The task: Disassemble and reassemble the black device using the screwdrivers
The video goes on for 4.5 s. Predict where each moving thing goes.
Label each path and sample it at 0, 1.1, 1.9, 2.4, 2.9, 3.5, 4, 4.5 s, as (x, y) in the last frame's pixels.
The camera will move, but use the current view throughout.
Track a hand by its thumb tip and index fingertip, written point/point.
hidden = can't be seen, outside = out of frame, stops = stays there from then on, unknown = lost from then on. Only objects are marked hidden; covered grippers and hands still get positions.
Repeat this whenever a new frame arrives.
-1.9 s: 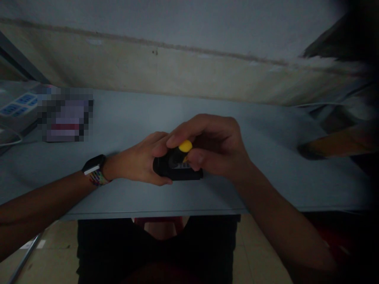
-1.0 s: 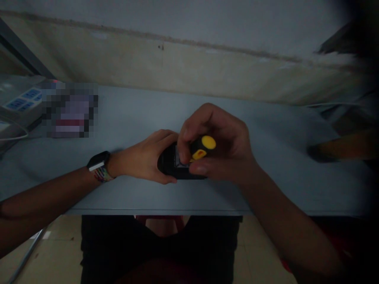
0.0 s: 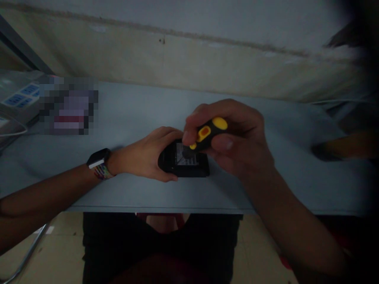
black and yellow screwdriver: (201, 138) (225, 114) (222, 141) (225, 138) (222, 142) (227, 141) (247, 139) (245, 137)
black square device with white label: (185, 159) (189, 158) (189, 158) (189, 158) (189, 158) (193, 154) (194, 153) (194, 151)
left hand: (176, 181)/(189, 144) (151, 123)/(149, 123) (146, 122)/(146, 120) (143, 113)/(147, 112) (153, 120)/(156, 116) (189, 174)/(204, 144) (190, 173)/(207, 146) (191, 174)/(207, 145)
right hand: (206, 136)/(190, 128) (240, 83)/(232, 72) (230, 130)/(202, 118) (231, 124)/(204, 113) (224, 146)/(202, 131) (233, 132)/(227, 117) (241, 155)/(242, 124) (257, 147)/(233, 132)

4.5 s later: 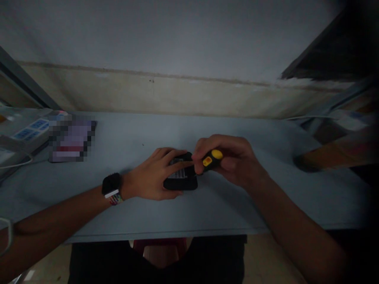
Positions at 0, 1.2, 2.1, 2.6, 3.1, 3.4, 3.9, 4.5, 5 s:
black and yellow screwdriver: (207, 162) (209, 156) (200, 132) (197, 135) (198, 135) stops
left hand: (181, 193)/(192, 165) (182, 194)/(192, 165) (145, 128)/(137, 141) (140, 143)/(134, 145) (136, 145)/(137, 144) (135, 145)/(134, 143) (137, 142)/(133, 144) (136, 146)/(136, 145) (138, 145)/(137, 145)
right hand: (215, 170)/(199, 157) (221, 151)/(206, 138) (219, 115)/(210, 110) (210, 121)/(204, 116) stops

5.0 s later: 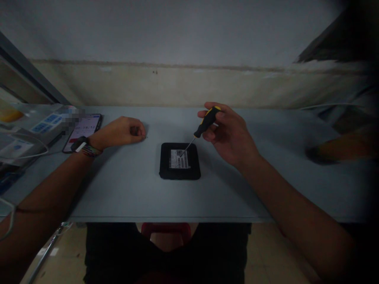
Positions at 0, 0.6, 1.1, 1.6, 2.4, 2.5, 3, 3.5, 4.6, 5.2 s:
black and yellow screwdriver: (203, 127) (204, 126) (204, 121) (201, 124) (174, 127) (173, 127) (176, 129) (176, 130) (175, 127) (181, 124)
left hand: (143, 138)/(143, 138) (145, 136)/(145, 136) (157, 140)/(160, 136) (170, 165)/(179, 146) (170, 168)/(176, 147) stops
right hand: (214, 111)/(207, 107) (215, 110)/(209, 105) (217, 109)/(212, 103) (211, 113)/(205, 108) (167, 119)/(171, 111) (169, 119)/(171, 110) (166, 116)/(178, 112) (176, 115)/(172, 113) (176, 121)/(170, 112) (186, 112)/(178, 104)

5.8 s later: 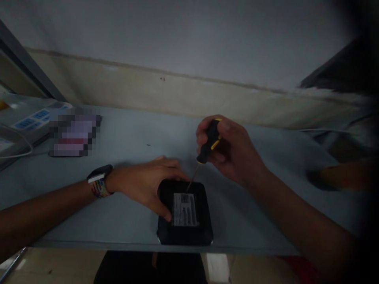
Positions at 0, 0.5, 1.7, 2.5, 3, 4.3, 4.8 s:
black and yellow screwdriver: (205, 151) (197, 150) (194, 174) (199, 179) (194, 170) hidden (200, 173)
left hand: (170, 223)/(190, 185) (172, 227)/(189, 185) (173, 226)/(185, 190) (172, 228)/(187, 193) (173, 229)/(190, 186) (170, 226)/(188, 189) (167, 228)/(189, 186)
right hand: (213, 118)/(201, 128) (200, 146)/(186, 145) (190, 184)/(187, 182) (185, 198)/(198, 176) (194, 188)/(181, 174) unknown

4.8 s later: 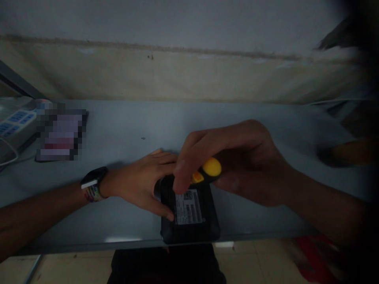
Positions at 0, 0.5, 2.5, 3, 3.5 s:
black and yellow screwdriver: (200, 175) (198, 188) (197, 181) (194, 178) (189, 173)
right hand: (201, 184)/(176, 179) (185, 205)/(184, 186) (207, 189)/(189, 190) (196, 213)/(172, 177) (221, 181)/(172, 179)

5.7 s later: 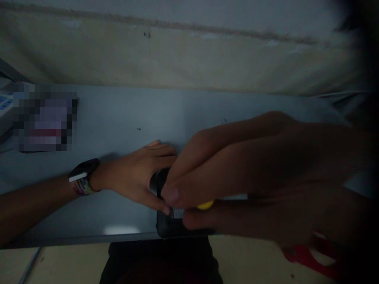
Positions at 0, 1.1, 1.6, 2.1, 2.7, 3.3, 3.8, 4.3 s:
black and yellow screwdriver: hidden (185, 177) (186, 172) hidden hidden hidden hidden (188, 167)

